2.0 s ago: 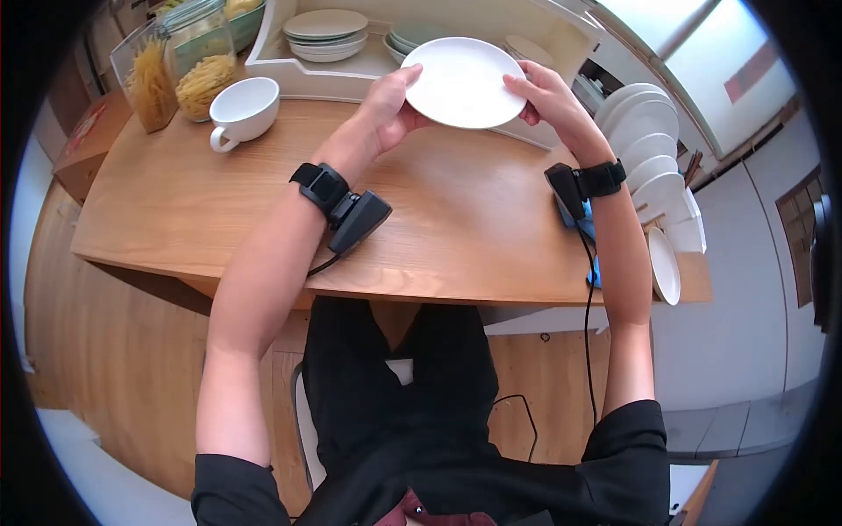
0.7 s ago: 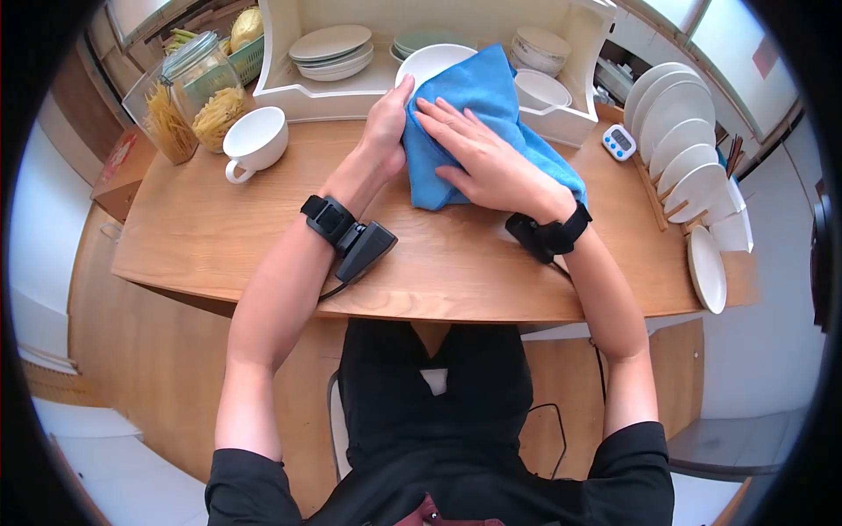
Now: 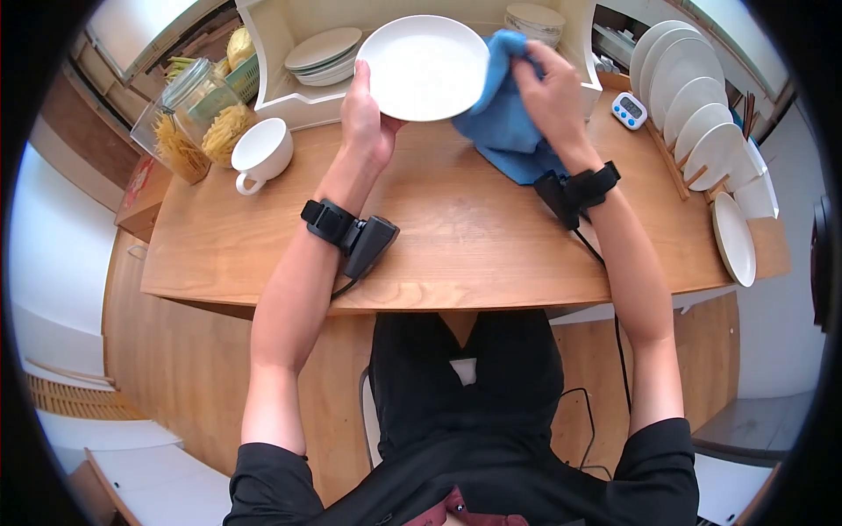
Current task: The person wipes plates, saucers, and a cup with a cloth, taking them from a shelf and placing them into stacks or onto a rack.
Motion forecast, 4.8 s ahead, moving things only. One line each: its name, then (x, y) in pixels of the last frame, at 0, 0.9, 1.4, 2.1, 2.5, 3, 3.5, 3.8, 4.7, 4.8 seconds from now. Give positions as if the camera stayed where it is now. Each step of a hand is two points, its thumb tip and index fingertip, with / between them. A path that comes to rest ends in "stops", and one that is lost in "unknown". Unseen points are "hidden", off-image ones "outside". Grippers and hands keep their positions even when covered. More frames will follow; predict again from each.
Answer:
white plate: (422, 67) (433, 110) (460, 123) (449, 131) (457, 123) (419, 82) (448, 106) (445, 95) (484, 97) (469, 117)
blue cloth: (507, 116) (496, 105) (510, 90) (501, 102) (514, 103) (516, 142) (506, 137) (501, 130) (534, 149) (535, 147)
left hand: (357, 61)/(391, 58) (404, 70)/(428, 85) (418, 66)/(445, 79) (410, 65)/(436, 78) (419, 64)/(442, 79) (365, 59)/(386, 57) (417, 72)/(428, 72) (403, 55)/(413, 49) (437, 73)/(453, 79) (430, 73)/(438, 76)
right hand: (519, 57)/(513, 48) (454, 149)/(418, 133) (474, 107)/(444, 84) (448, 134)/(421, 107) (442, 132)/(436, 85) (462, 96)/(455, 76) (495, 70)/(486, 68) (495, 69)/(483, 58) (534, 53)/(520, 46) (509, 74)/(493, 68)

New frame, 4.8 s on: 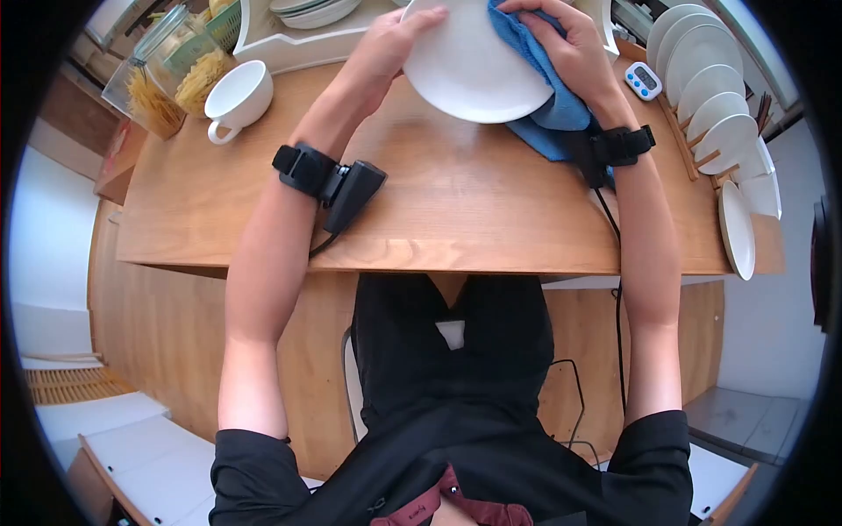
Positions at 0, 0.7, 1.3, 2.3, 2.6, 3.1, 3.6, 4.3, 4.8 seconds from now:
white plate: (476, 58) (451, 18) (461, 39) (460, 48) (435, 17) (471, 75) (438, 16) (441, 21) (481, 65)
blue cloth: (556, 95) (518, 83) (540, 93) (534, 94) (499, 83) (554, 93) (507, 81) (516, 79) (566, 79)
left hand: (436, 6)/(443, 13) outside (414, 4)/(424, 12) (429, 22)/(444, 34) (381, 2)/outside (451, 29)/(457, 42) outside outside outside/(461, 30)
right hand: (528, 17)/(509, 7) (516, 10)/outside (526, 10)/(509, 4) (514, 14)/(504, 13) (494, 16)/(488, 17) (512, 26)/(500, 23) (498, 10)/(487, 10) (501, 16)/(493, 25) outside

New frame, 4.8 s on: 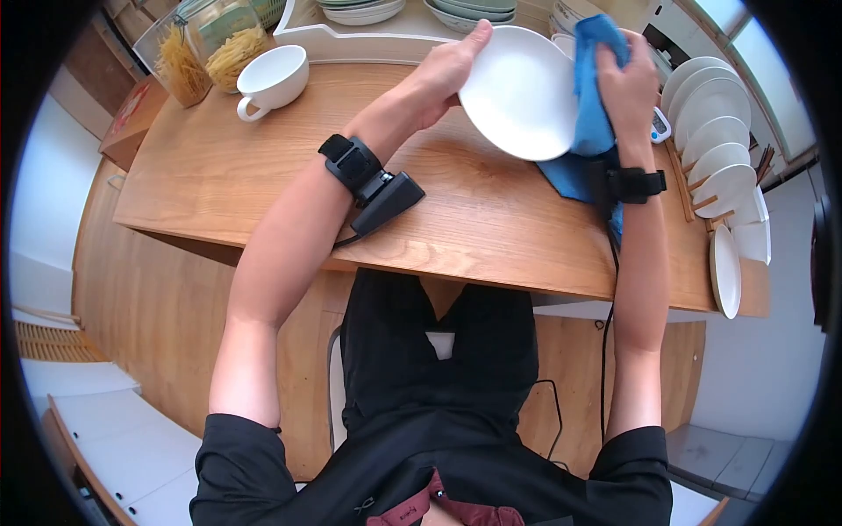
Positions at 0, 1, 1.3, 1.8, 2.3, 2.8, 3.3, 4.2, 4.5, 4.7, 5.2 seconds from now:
white plate: (521, 92) (463, 112) (462, 118) stops
blue cloth: (589, 116) (615, 140) (606, 134) (642, 149) (647, 157) (646, 153) (645, 149) (570, 124) (564, 84) (541, 108) (551, 110)
white plate: hidden outside outside outside outside outside outside (483, 54) (469, 29) (465, 29) (493, 108)
left hand: (487, 22)/(504, 55) (450, 51)/(448, 76) (455, 58)/(441, 82) outside/(403, 6) outside/(344, 10) outside outside (447, 49)/(453, 43) (436, 44)/(444, 34) (426, 36)/(434, 31) (453, 48)/(471, 57)
right hand: (606, 40)/(618, 32) (657, 71)/(651, 66) (635, 72)/(631, 69) (592, 76)/(584, 69) (584, 80)/(580, 77) (582, 79)/(577, 75) (588, 74)/(579, 64) (543, 66)/(541, 51) (508, 100)/(475, 70) (537, 87)/(499, 63) (552, 64)/(517, 60)

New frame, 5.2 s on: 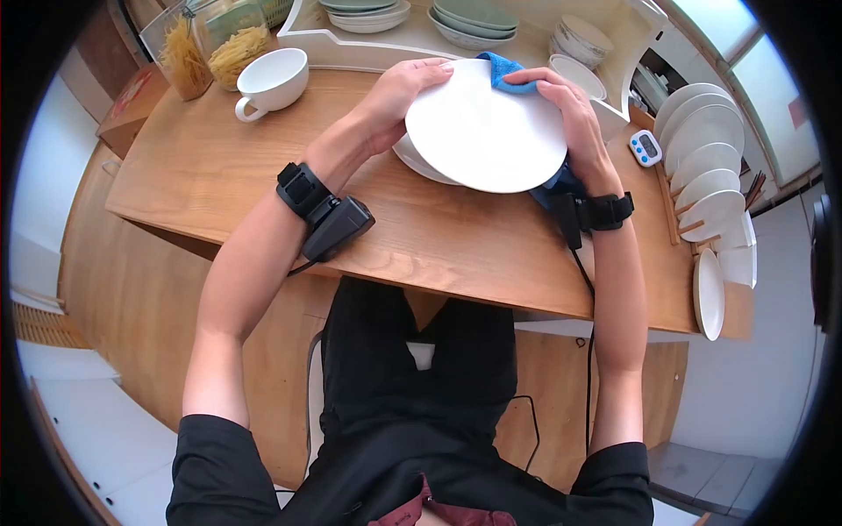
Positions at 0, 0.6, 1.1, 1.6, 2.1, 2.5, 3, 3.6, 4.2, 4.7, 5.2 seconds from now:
blue cloth: (542, 131) (499, 95) (522, 142) (562, 142) (545, 85) (528, 92) (515, 67) (550, 132) (551, 120) (631, 142) (607, 123)
white plate: (485, 126) (485, 154) (450, 62) (493, 91) (456, 56) (489, 105) (452, 64) (482, 76) (455, 77) (459, 123) (446, 123)
left hand: (451, 65)/(468, 74) (472, 89)/(481, 96) (394, 44)/(407, 45) (440, 53)/(456, 58) (420, 43)/(437, 44) (446, 56)/(461, 70) (406, 41)/(423, 47) (422, 49)/(439, 51) (401, 42)/(414, 44) (429, 73)/(434, 78) (418, 78)/(419, 71)
right hand: (547, 87)/(513, 81) (518, 98)/(496, 106) (517, 90)/(497, 78) (583, 68)/(585, 49) (499, 118)/(465, 102) (537, 96)/(515, 78) (516, 114)/(486, 102) (573, 63)/(538, 49) (585, 70)/(564, 64) (728, 138)/(721, 123) (660, 75)/(660, 67)

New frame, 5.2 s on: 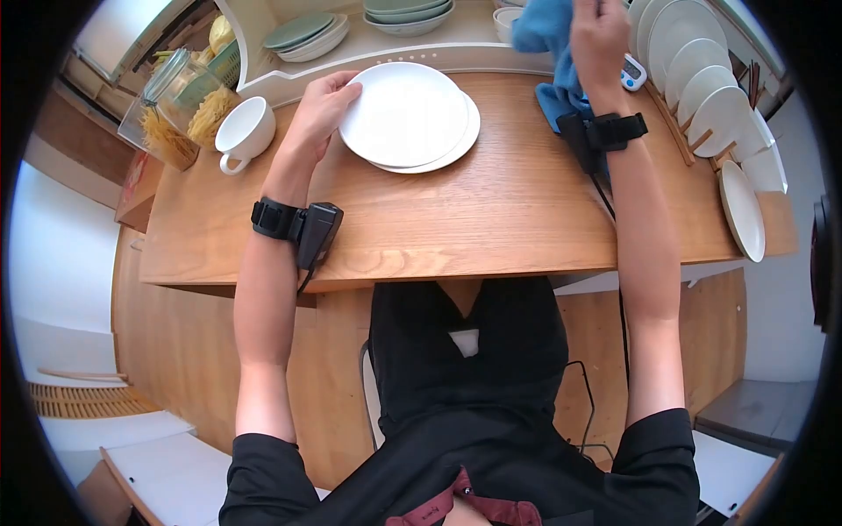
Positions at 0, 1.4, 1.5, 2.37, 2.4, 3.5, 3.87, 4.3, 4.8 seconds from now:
blue cloth: (555, 55) (578, 94) (580, 95) (586, 97) (586, 96) (438, 42) (422, 53) (474, 39) (431, 41)
white plate: (404, 114) (428, 139) stops
pale blue-green saucer: (297, 30) (297, 30) (297, 30) (299, 29) (296, 30) (430, 65) (410, 57) (456, 91) (421, 90)
left hand: (362, 84)/(366, 77) (298, 25)/(299, 31) (286, 27)/(286, 35) (269, 24)/(277, 33) (268, 19)/(278, 28) (377, 54)/(389, 46) (358, 53)/(373, 46) (393, 60)/(417, 55) (378, 52)/(402, 57)
right hand: outside (501, 82)/(500, 78) (502, 85)/(501, 81) (504, 83)/(504, 84) (504, 83)/(504, 84) (448, 60)/(430, 46) (456, 73)/(428, 70) (486, 40)/(463, 28) (432, 86)/(404, 85)

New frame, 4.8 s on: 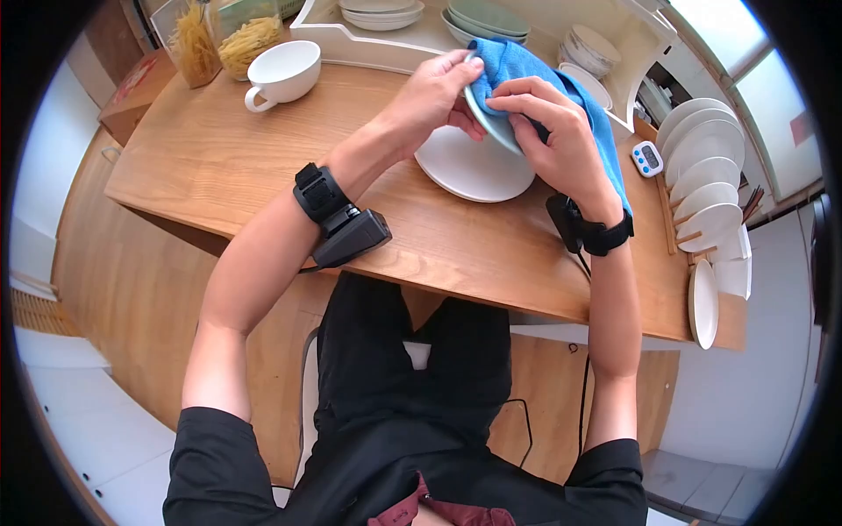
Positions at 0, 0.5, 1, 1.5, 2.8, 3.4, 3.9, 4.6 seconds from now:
blue cloth: (539, 79) (508, 67) (549, 140) (551, 121) (578, 206) (555, 141) (592, 186) (581, 166)
pale blue-green saucer: (492, 112) (484, 93) (502, 86) (472, 37) (529, 127) (488, 25) (533, 104) (517, 48)
left hand: (483, 61)/(495, 76) (463, 46)/(480, 61) (474, 55)/(485, 60) (427, 30)/(436, 27) (497, 93)/(493, 119) (466, 36)/(493, 51) (500, 76)/(502, 104) (474, 38)/(501, 72)
right hand: (518, 117)/(496, 104) (515, 115)/(493, 106) (557, 102)/(533, 78) (584, 85)/(562, 62) (564, 87)/(539, 76) (548, 39)/(524, 29) (566, 69)/(555, 75) (556, 38)/(539, 36)

